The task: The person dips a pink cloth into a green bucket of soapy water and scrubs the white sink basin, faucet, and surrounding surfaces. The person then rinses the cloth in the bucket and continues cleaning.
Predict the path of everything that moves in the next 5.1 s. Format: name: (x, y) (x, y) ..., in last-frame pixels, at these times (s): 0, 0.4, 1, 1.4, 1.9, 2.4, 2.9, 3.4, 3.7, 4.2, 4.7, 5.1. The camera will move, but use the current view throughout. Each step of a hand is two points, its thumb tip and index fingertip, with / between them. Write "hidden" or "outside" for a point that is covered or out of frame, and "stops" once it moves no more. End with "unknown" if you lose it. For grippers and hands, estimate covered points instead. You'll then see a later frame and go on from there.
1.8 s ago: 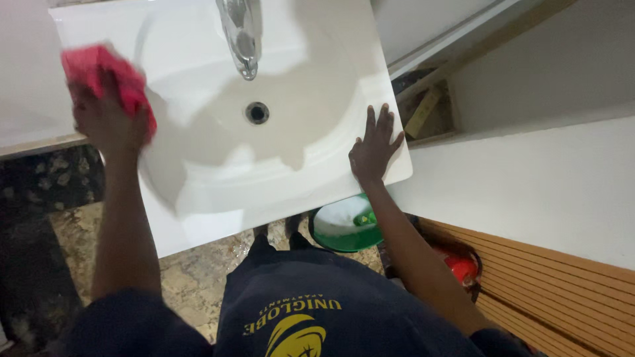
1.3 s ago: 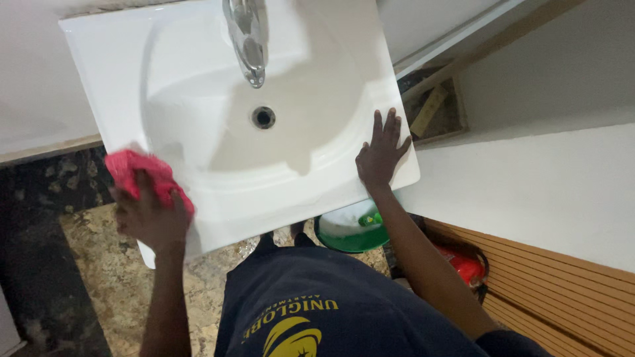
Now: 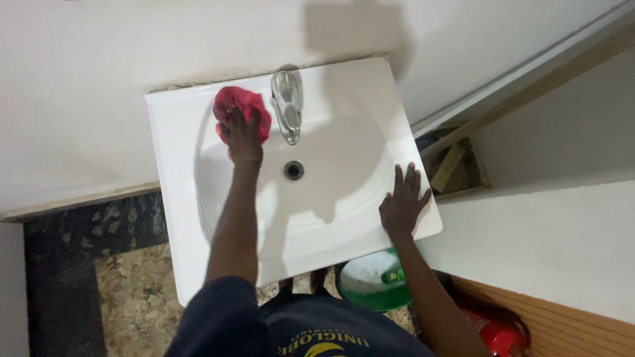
pink cloth: (242, 112) (208, 139) (191, 150) (179, 163) (203, 280) (319, 272) (298, 273) (244, 297) (376, 265) (247, 312) (431, 280) (430, 240)
left hand: (246, 137)/(248, 108) (216, 165)/(217, 134) (222, 153)/(202, 136) (193, 162)/(159, 142) (216, 263)/(198, 251) (301, 219)/(283, 245) (269, 221)/(264, 228) (210, 260)/(222, 246) (311, 224)/(324, 220) (215, 270)/(227, 258) (385, 238)/(388, 236) (369, 211)/(358, 196)
right hand: (388, 196)/(399, 164) (386, 192)/(397, 162) (396, 191)/(409, 161) (399, 194)/(408, 164) (408, 192)/(420, 167) (442, 262)/(437, 248) (458, 282)/(455, 274) (418, 270)/(414, 264) (412, 271)/(409, 266) (413, 266)/(411, 261) (400, 254)/(409, 232) (399, 206)/(395, 198)

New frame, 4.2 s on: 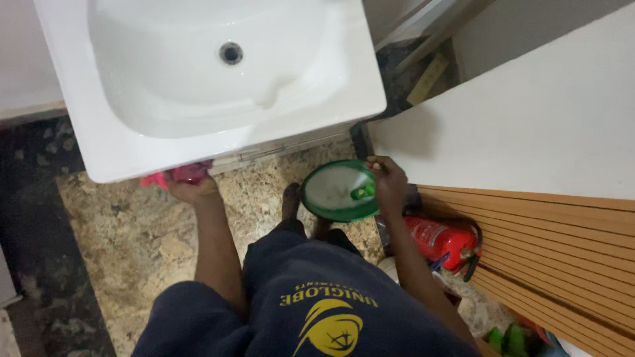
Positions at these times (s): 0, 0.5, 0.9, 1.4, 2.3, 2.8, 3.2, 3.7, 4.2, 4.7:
pink cloth: (179, 176) (373, 144) (375, 102) outside outside (340, 109) (369, 171) (373, 183) stops
left hand: (168, 165)/(182, 155) (351, 142)/(355, 142) (329, 105)/(320, 92) (295, 55)/(281, 27) (310, 41)/(281, 9) (323, 47)/(298, 8) (329, 46)/(305, 7) (341, 53)/(314, 16) (357, 81)/(348, 44) (343, 191)/(350, 183)
right hand: (373, 161)/(372, 159) (360, 150)/(371, 126) (364, 103)/(361, 97) (308, 68)/(313, 69) (309, 5)/(298, 13) (320, 133)/(317, 126) (339, 172)/(337, 170) (346, 196)/(345, 195) (364, 219)/(363, 218) (371, 216)/(372, 216)

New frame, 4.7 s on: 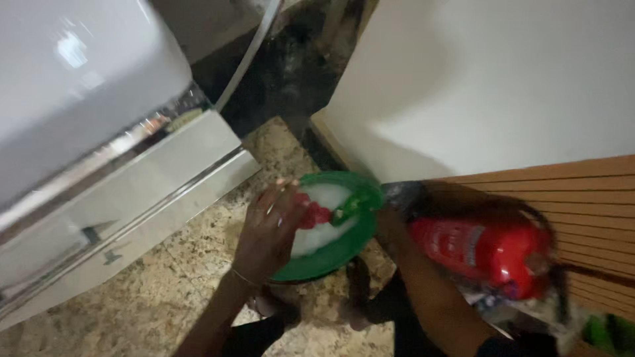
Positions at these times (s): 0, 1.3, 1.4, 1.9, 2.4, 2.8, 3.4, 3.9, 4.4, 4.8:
pink cloth: (310, 212) (298, 235) (290, 244) (291, 230) (285, 248) (291, 239) (303, 236) (305, 269) (289, 291) (285, 281)
green bucket: (319, 225) (314, 220) (310, 218) (304, 227) (304, 227) (304, 227) (304, 227) (304, 227) (304, 227) (273, 268)
left hand: (290, 221)/(294, 204) (267, 232)/(267, 231) (266, 231)/(265, 231) (280, 226)/(268, 219) (276, 224)/(274, 214) (271, 212)/(282, 208) (284, 203)/(272, 200) (278, 244)/(260, 244) (249, 272)/(242, 274) (235, 283)/(229, 284)
right hand: (371, 208)/(372, 206) (292, 235)/(286, 228) (298, 225)/(292, 219) (298, 221)/(290, 217) (295, 215)/(281, 210) (283, 215)/(279, 206) (291, 201)/(289, 204) (299, 240)/(296, 234) (296, 241)/(291, 235) (283, 238)/(279, 230)

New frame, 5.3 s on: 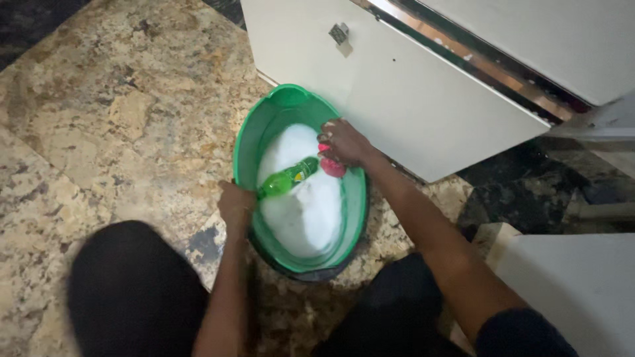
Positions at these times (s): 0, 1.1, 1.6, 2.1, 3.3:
pink cloth: (331, 161) (330, 189) (313, 185) (306, 187) (304, 178)
left hand: (245, 189)/(221, 185) (239, 150)/(225, 118) (292, 160)/(303, 163) (295, 167)/(298, 166) (293, 166)/(286, 172)
right hand: (323, 156)/(324, 145) (317, 220)/(326, 201) (316, 178)/(310, 160) (316, 188)/(306, 172) (302, 187)/(302, 170)

